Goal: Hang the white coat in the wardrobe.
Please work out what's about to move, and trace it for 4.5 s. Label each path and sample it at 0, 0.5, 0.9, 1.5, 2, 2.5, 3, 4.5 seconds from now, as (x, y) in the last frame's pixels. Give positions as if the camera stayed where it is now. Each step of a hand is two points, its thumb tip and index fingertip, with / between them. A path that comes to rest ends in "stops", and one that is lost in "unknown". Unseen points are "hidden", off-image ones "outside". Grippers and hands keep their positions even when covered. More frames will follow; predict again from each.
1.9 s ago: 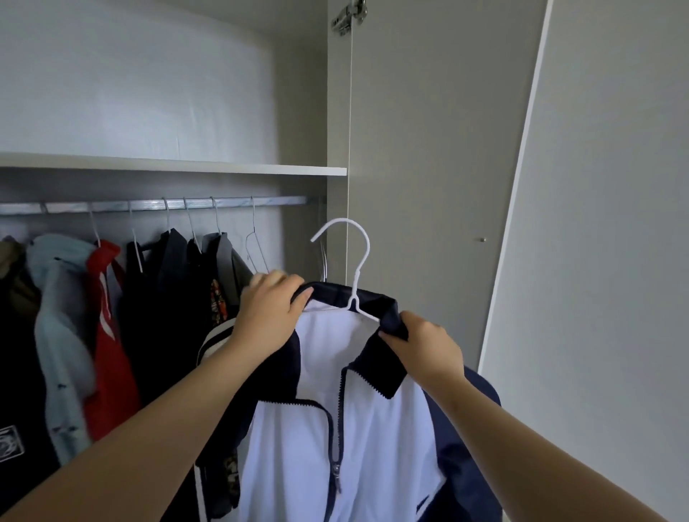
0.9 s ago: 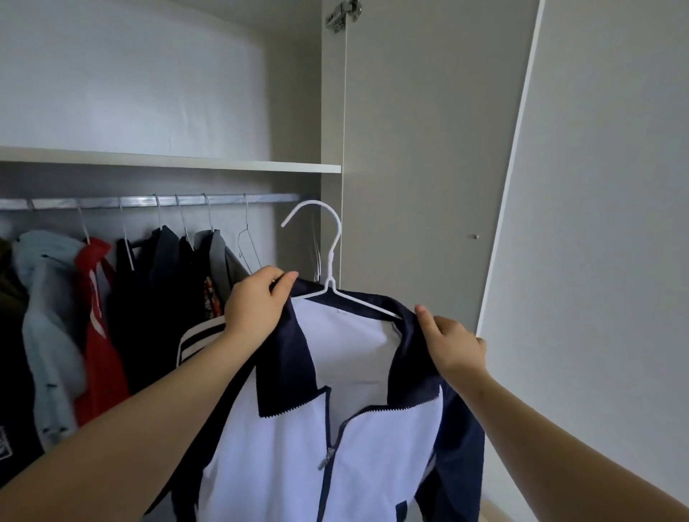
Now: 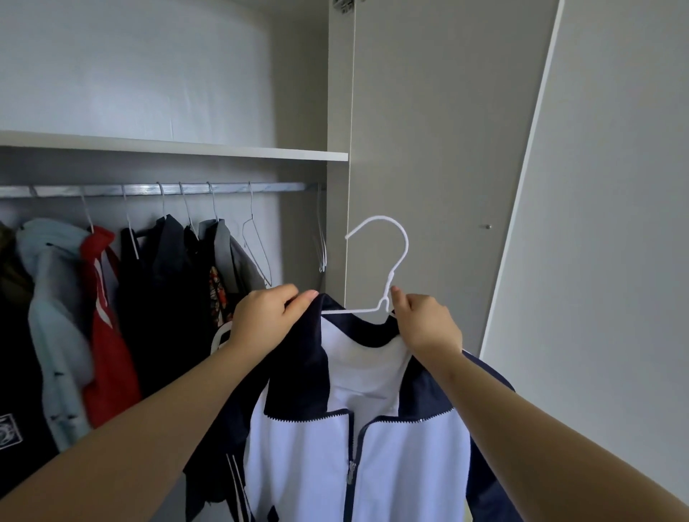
white and navy coat: (353, 425) (353, 428) (351, 426) (332, 376) (321, 303) (297, 268) (284, 269) (290, 328)
white wire hanger: (385, 301) (384, 313) (376, 319) (333, 299) (311, 254) (284, 206) (271, 216) hidden
left hand: (311, 291)/(282, 317) (327, 301)/(303, 316) (301, 295)/(287, 318) (262, 286)/(263, 293) (262, 257)/(266, 257) (249, 248)/(248, 246) (243, 234)/(245, 231) (402, 368)/(402, 373)
right hand: (397, 286)/(406, 325) (406, 301)/(422, 334) (390, 321)/(402, 340) (340, 315)/(340, 318) (318, 267)/(316, 268) (291, 216)/(290, 219) (278, 225)/(275, 228) (425, 392)/(422, 388)

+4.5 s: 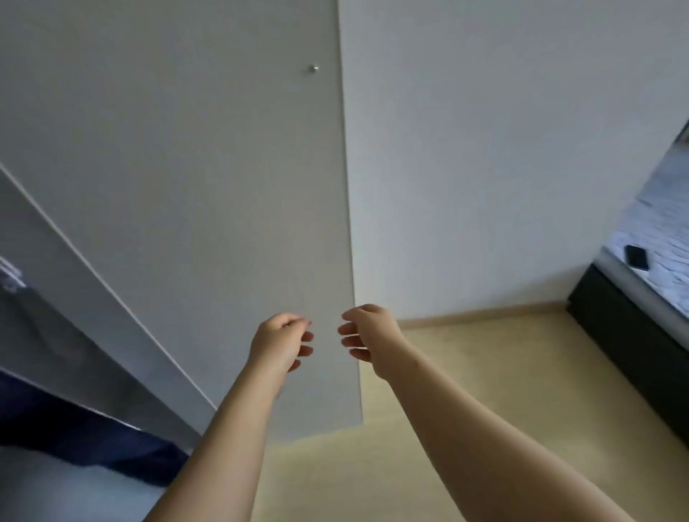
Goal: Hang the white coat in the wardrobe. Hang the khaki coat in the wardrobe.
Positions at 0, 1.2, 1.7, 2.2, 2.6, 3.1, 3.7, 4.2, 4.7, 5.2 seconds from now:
left hand: (304, 317)/(311, 322) outside outside outside outside outside outside outside outside outside
right hand: (345, 318)/(341, 318) outside outside outside outside outside outside outside outside outside

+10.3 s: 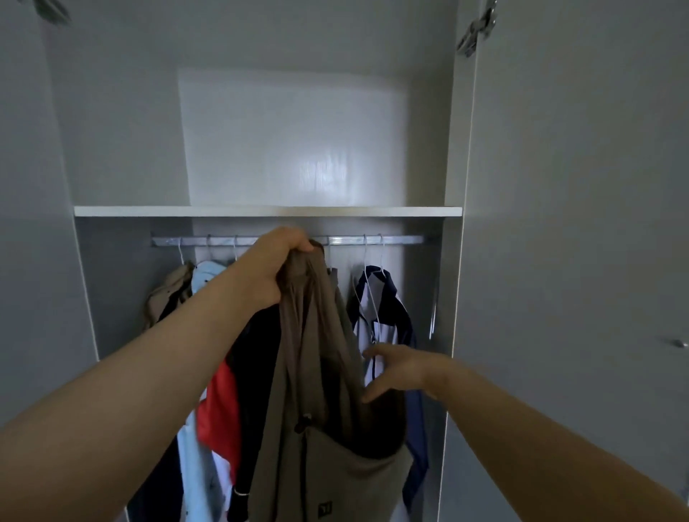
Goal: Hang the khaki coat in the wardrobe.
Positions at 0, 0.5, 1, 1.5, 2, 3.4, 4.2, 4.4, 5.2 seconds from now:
khaki coat: (323, 398) (306, 350) (301, 345) (297, 349) (296, 366) (315, 332) (295, 430) (307, 456) (266, 498)
white wire hanger: (366, 282) (366, 282) (366, 282) (366, 282) (366, 282) (357, 283) (403, 382) (424, 398) (358, 422)
left hand: (311, 251)/(311, 246) (296, 245)/(300, 223) (273, 271)/(277, 261) (250, 281)/(258, 287) (276, 301)/(279, 303) (303, 267)/(310, 272) (303, 324)/(308, 336) (305, 345)/(312, 356) (299, 366)/(303, 366)
right hand: (361, 397)/(361, 355) (327, 356)/(318, 325) (361, 282)/(349, 283) (327, 251)/(319, 249) (328, 294)/(321, 304) (357, 293)/(362, 299) (403, 349)/(407, 376) (434, 365)/(427, 386) (356, 391)/(369, 423)

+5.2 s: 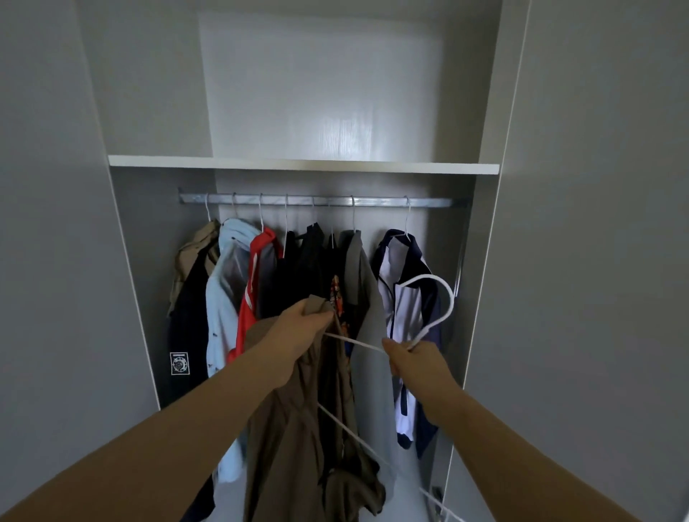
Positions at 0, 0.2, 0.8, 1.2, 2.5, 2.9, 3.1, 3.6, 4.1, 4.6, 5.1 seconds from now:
khaki coat: (301, 425) (287, 410) (270, 387) (283, 370) (251, 361) (242, 359) (249, 365) (246, 368) (273, 376) (287, 375) (291, 383)
white wire hanger: (388, 366) (374, 353) (358, 325) (340, 258) (255, 252) (233, 266) (238, 281) (247, 274) (285, 274) (316, 278) (315, 271)
left hand: (331, 312)/(335, 311) (341, 325)/(346, 315) (337, 305)/(329, 301) (311, 255)/(313, 257) (222, 249)/(202, 264) (199, 270)/(164, 285) (201, 284)/(179, 296) (205, 294)/(180, 293) (255, 281)/(242, 296) (248, 262)/(248, 255) (285, 275)/(283, 290)
right hand: (385, 338)/(399, 367) (368, 322)/(374, 351) (351, 289)/(360, 319) (372, 312)/(370, 324) (381, 333)/(373, 339) (390, 340)/(381, 338) (389, 323)/(386, 335) (385, 304)/(389, 322) (311, 292)/(318, 311) (357, 295)/(367, 314) (352, 290)/(355, 299)

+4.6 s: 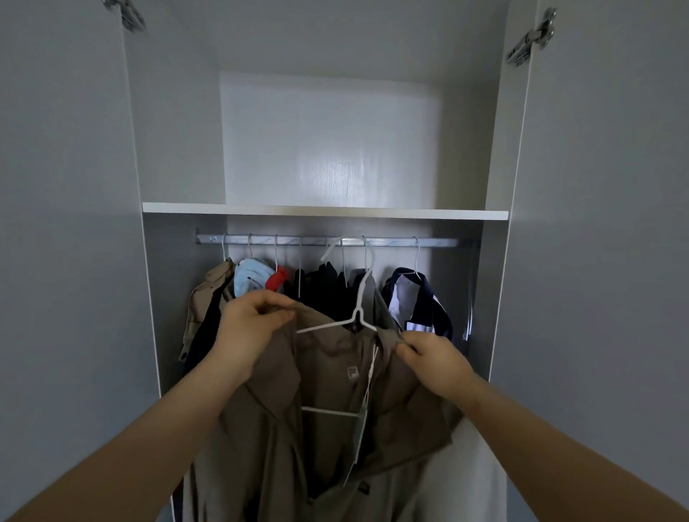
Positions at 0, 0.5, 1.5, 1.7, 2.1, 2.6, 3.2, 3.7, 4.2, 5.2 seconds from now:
white and navy coat: (417, 307) (417, 307) (417, 307) (417, 307) (417, 307) (417, 307) (417, 307) (417, 307) (425, 272) (414, 262)
khaki coat: (334, 425) (336, 434) (326, 435) (326, 440) (358, 458) (436, 500) outside (507, 439) (478, 405) (442, 374)
white wire hanger: (357, 325) (354, 317) (356, 304) (347, 304) (378, 325) (441, 380) (538, 420) (509, 371) (487, 354) (442, 326)
left hand: (293, 310)/(295, 304) (326, 322)/(322, 336) (327, 310)/(329, 313) (321, 309)/(317, 317) (348, 333)/(349, 335) (404, 354)/(419, 352) (432, 377)/(448, 383) (429, 331)/(441, 329) (448, 324)/(463, 310) (404, 303)/(404, 310)
right hand: (395, 341)/(406, 360) (390, 336)/(395, 346) (392, 336)/(395, 330) (413, 318)/(408, 320) (389, 340)/(416, 360) (452, 399)/(475, 420) (551, 445)/(554, 453) (516, 393)/(517, 399) (490, 369)/(492, 377) (443, 337)/(440, 343)

